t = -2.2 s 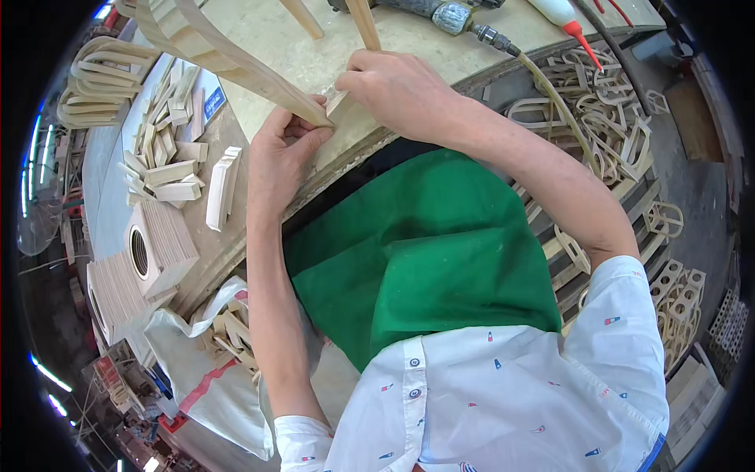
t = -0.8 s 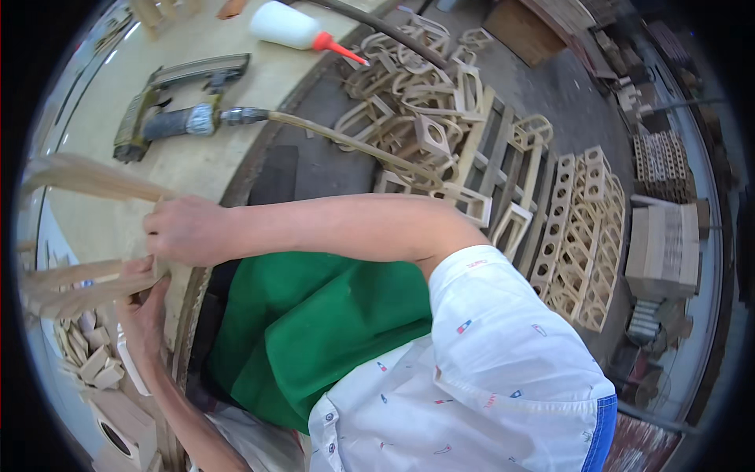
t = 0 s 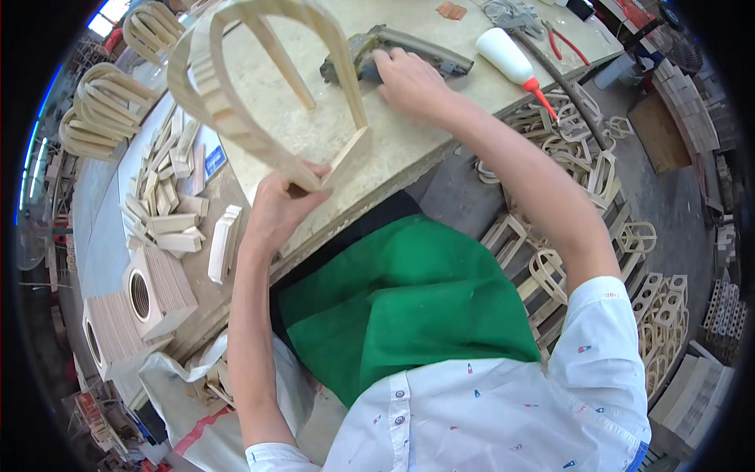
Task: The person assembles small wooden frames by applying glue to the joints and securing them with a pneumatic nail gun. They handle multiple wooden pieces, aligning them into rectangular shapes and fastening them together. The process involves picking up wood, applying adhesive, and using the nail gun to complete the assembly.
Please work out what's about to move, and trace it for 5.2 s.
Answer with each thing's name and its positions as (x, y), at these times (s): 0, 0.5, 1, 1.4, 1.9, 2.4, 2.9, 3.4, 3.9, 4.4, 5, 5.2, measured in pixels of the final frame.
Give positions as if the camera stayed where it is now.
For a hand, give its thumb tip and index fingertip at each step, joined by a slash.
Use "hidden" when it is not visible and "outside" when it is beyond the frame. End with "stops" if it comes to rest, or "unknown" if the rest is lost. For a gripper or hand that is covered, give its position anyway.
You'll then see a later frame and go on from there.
arched wooden frame: (242, 88) (271, 104) (244, 109) (247, 114) (248, 116) (245, 114) (247, 115) (248, 115) (219, 91) stops
green pneumatic nail gun: (383, 59) (474, 127) (405, 219) (400, 219) (398, 219) (398, 224) (399, 224) (397, 224) (447, 179) (445, 167) (448, 157) (445, 156)
short wooden slat: (348, 157) (350, 153) (347, 150) (348, 150) (347, 149) (348, 150) (348, 150) (347, 151) (341, 157) stops
right hand: (385, 79)/(384, 65) (475, 88)/(465, 108) (414, 214)/(399, 210) (410, 217)/(397, 215) (410, 217)/(394, 212) (409, 219)/(395, 218) (407, 219)/(394, 216) (405, 222)/(392, 221) (453, 180)/(436, 175) (443, 162)/(424, 160) (448, 156)/(432, 156) (445, 154)/(430, 156)

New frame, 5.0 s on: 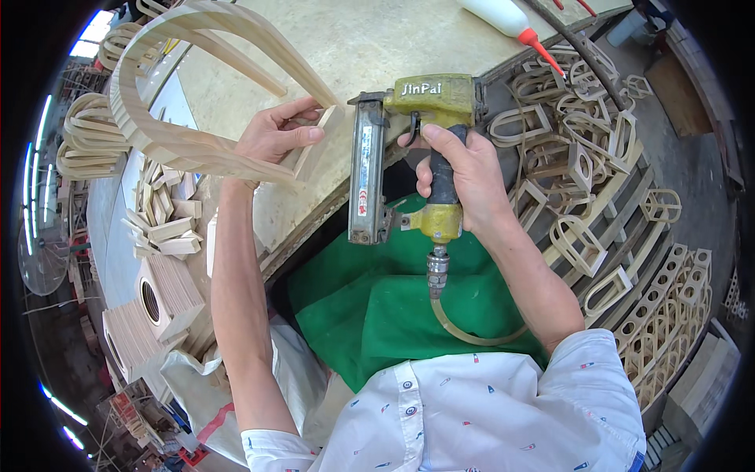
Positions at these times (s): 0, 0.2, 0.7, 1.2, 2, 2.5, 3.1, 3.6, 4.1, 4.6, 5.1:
arched wooden frame: (183, 100) (181, 101) (243, 116) (243, 118) (234, 124) (226, 124) (217, 111) (237, 88) (242, 72) (226, 101) (226, 101)
green pneumatic nail gun: (425, 130) (421, 129) (466, 77) (394, 161) (388, 165) (391, 162) (420, 31) (401, 34) (372, 44) stops
short wooden slat: (316, 144) (317, 142) (330, 136) (329, 132) (322, 134) (322, 136) (322, 139) (331, 138) (318, 112) (295, 109) (295, 109)
short wooden slat: (213, 244) (213, 244) (213, 244) (213, 244) (213, 244) (213, 244) (213, 244) (213, 244) (213, 244) (210, 239) (299, 224)
left hand: (322, 133)/(316, 101) (323, 132)/(318, 101) (332, 130)/(335, 95) (328, 127)/(332, 91) (326, 127)/(328, 95) (327, 128)/(329, 94) (283, 118)/(283, 99) (242, 147)/(230, 133) (272, 186)/(251, 181) (215, 258)/(203, 255) (283, 233)/(271, 205)
right hand: (429, 128)/(413, 129) (425, 126)/(411, 129) (471, 93)/(449, 73) (431, 159)/(398, 128) (419, 162)/(388, 131) (418, 165)/(393, 135) (400, 20)/(421, 20) (401, 11)/(423, 18) (332, 141)/(331, 119) (335, 111)/(329, 88) (327, 203)/(313, 199)

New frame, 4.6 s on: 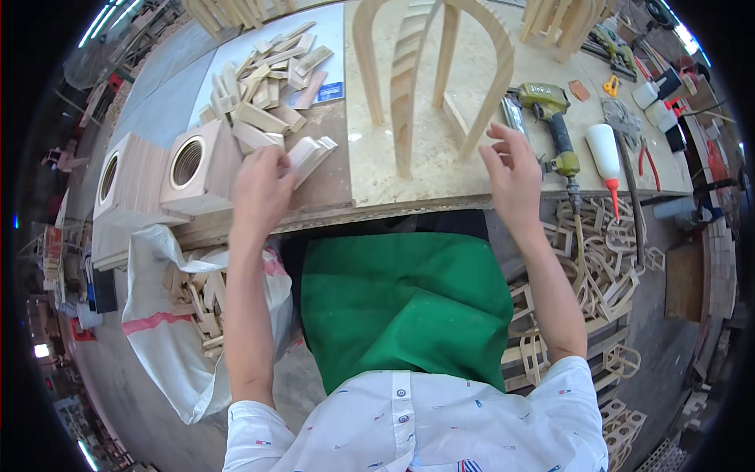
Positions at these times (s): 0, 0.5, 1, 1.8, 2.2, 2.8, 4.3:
arched wooden frame: (419, 71) (419, 71) (375, 54) (373, 61) (374, 61) (378, 69) (394, 82)
green pneumatic nail gun: (546, 122) (546, 122) (546, 122) (546, 122) (546, 122) (546, 122) (471, 235)
short wooden slat: (300, 155) (420, 202) (440, 162) (429, 166) (429, 168) (444, 161) (450, 156)
left hand: (290, 173)/(279, 162) (391, 199)/(391, 171) (404, 174)/(411, 157) (413, 180)/(424, 156) (413, 181)/(423, 163) (410, 178)/(417, 164) (411, 175)/(416, 161)
right hand: (486, 148)/(494, 130) (446, 203)/(441, 193) (456, 163)/(458, 154) (447, 163)/(444, 154) (450, 168)/(444, 155) (527, 118)/(536, 106) (477, 239)/(463, 233)

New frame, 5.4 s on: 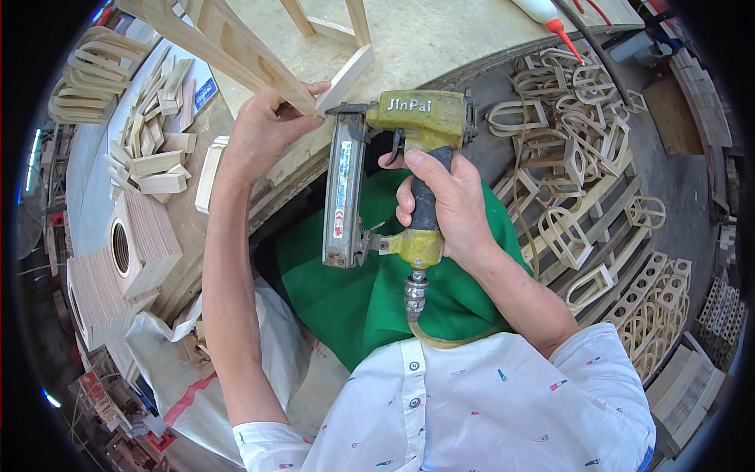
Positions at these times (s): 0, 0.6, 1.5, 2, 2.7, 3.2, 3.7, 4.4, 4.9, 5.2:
arched wooden frame: (242, 45) (223, 31) (206, 36) (243, 48) (233, 55) (235, 58) (230, 55) (240, 50) (236, 36) (238, 34)
green pneumatic nail gun: (407, 150) (435, 127) (465, 80) (519, 38) (439, 95) (432, 100) (427, 105) (437, 65) (441, 0) outside
short wooden slat: (334, 31) (331, 31) (320, 27) (320, 23) (313, 24) (315, 23) (314, 23) (318, 24) (330, 34) (325, 36)
left hand: (318, 123)/(316, 104) (294, 108)/(301, 73) (348, 74)/(348, 43) (358, 69)/(360, 39) (355, 68)/(356, 38) (354, 68)/(354, 36) (354, 69)/(355, 36) (355, 65)/(359, 34) (239, 97)/(233, 91) (247, 83)/(241, 72)
right hand: (413, 154)/(399, 147) (447, 132)/(430, 128) (469, 81)/(454, 78) (516, 53)/(501, 41) (466, 104)/(437, 67) (454, 108)/(428, 74) (452, 115)/(428, 83) (463, 71)/(452, 38) outside outside

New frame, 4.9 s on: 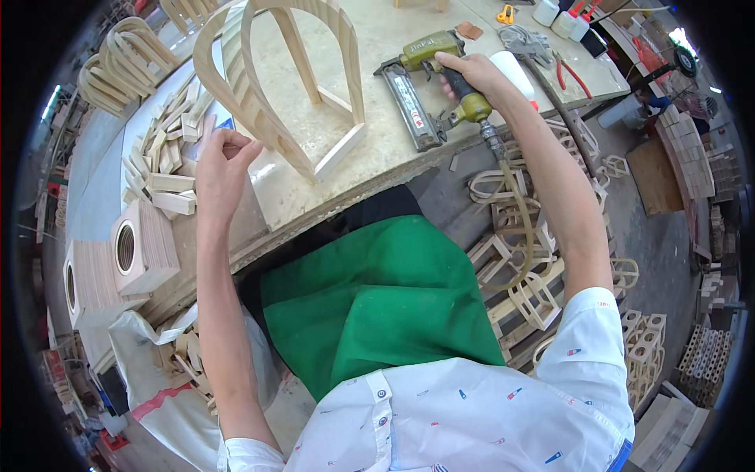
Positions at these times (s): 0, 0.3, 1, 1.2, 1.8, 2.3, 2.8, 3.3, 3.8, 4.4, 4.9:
arched wooden frame: (260, 88) (261, 87) (294, 72) (293, 76) (276, 90) (265, 82) (265, 82) (266, 88) (267, 81) (279, 83) (278, 92)
green pneumatic nail gun: (434, 80) (422, 79) (435, 85) (435, 85) (435, 85) (435, 85) (435, 85) (435, 85) (435, 85) (434, 89) (406, 201)
short wooden slat: (336, 104) (332, 105) (300, 109) (300, 111) (302, 108) (308, 101) stops
short wooden slat: (340, 151) (337, 153) (345, 109) (342, 111) (344, 107) (352, 94) stops
short wooden slat: (218, 205) (218, 205) (218, 204) (212, 207) (337, 168) (347, 153) (339, 157) (338, 158) (341, 158) (354, 142) (355, 139)
left hand: (254, 146)/(249, 138) (262, 135)/(258, 122) (220, 218)/(208, 208) (210, 222)/(201, 214) (295, 179)/(293, 155) (321, 178)/(322, 153) (328, 176)/(332, 151) (327, 174)/(333, 156) (330, 176)/(328, 168) (326, 175)/(331, 156) (327, 173)/(327, 161)
right hand: (436, 57)/(439, 73) (426, 82)/(438, 66) (364, 116)/(366, 104) (375, 133)/(377, 113) (369, 162)/(361, 157) (368, 146)/(365, 141) (357, 147)/(352, 140) (357, 149)/(348, 138) (358, 146)/(351, 136) (439, 79)/(442, 84) (413, 206)/(401, 202)

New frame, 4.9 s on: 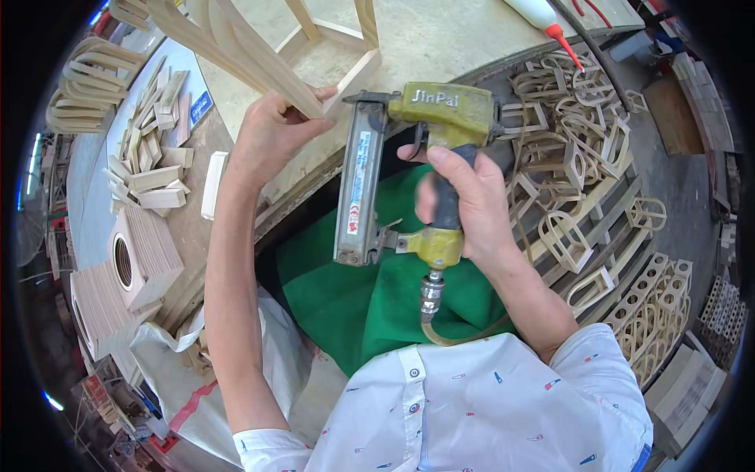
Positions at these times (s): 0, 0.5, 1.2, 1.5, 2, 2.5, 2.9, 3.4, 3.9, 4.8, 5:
arched wooden frame: (248, 47) (248, 52) (246, 50) (246, 51) (231, 24) (214, 23) (209, 40) (265, 58) (257, 63) stops
green pneumatic nail gun: (427, 144) (415, 155) (416, 157) (414, 158) (462, 111) (460, 90) (468, 82) (453, 101) (439, 109) (433, 113) (432, 115)
short wooden slat: (340, 33) (339, 35) (339, 34) (339, 36) (340, 34) (329, 30) (320, 28) stops
short wooden slat: (353, 80) (352, 82) (350, 82) (351, 83) (347, 86) (343, 91) (342, 92) (350, 88) stops
left hand: (326, 125)/(323, 112) (325, 125)/(321, 114) (321, 127)/(322, 107) (318, 130)/(319, 109) (291, 96)/(301, 62) (349, 75)/(351, 41) (345, 76)/(344, 48) (361, 75)/(366, 38) stops
right hand: (438, 149)/(422, 146) (421, 162)/(409, 152) (419, 160)/(407, 154) (417, 164)/(406, 157) (471, 117)/(453, 119) (463, 91)/(448, 86) (471, 88)/(455, 84) (501, 124)/(457, 68) (464, 120)/(437, 85) (457, 123)/(431, 90) (457, 125)/(432, 92)

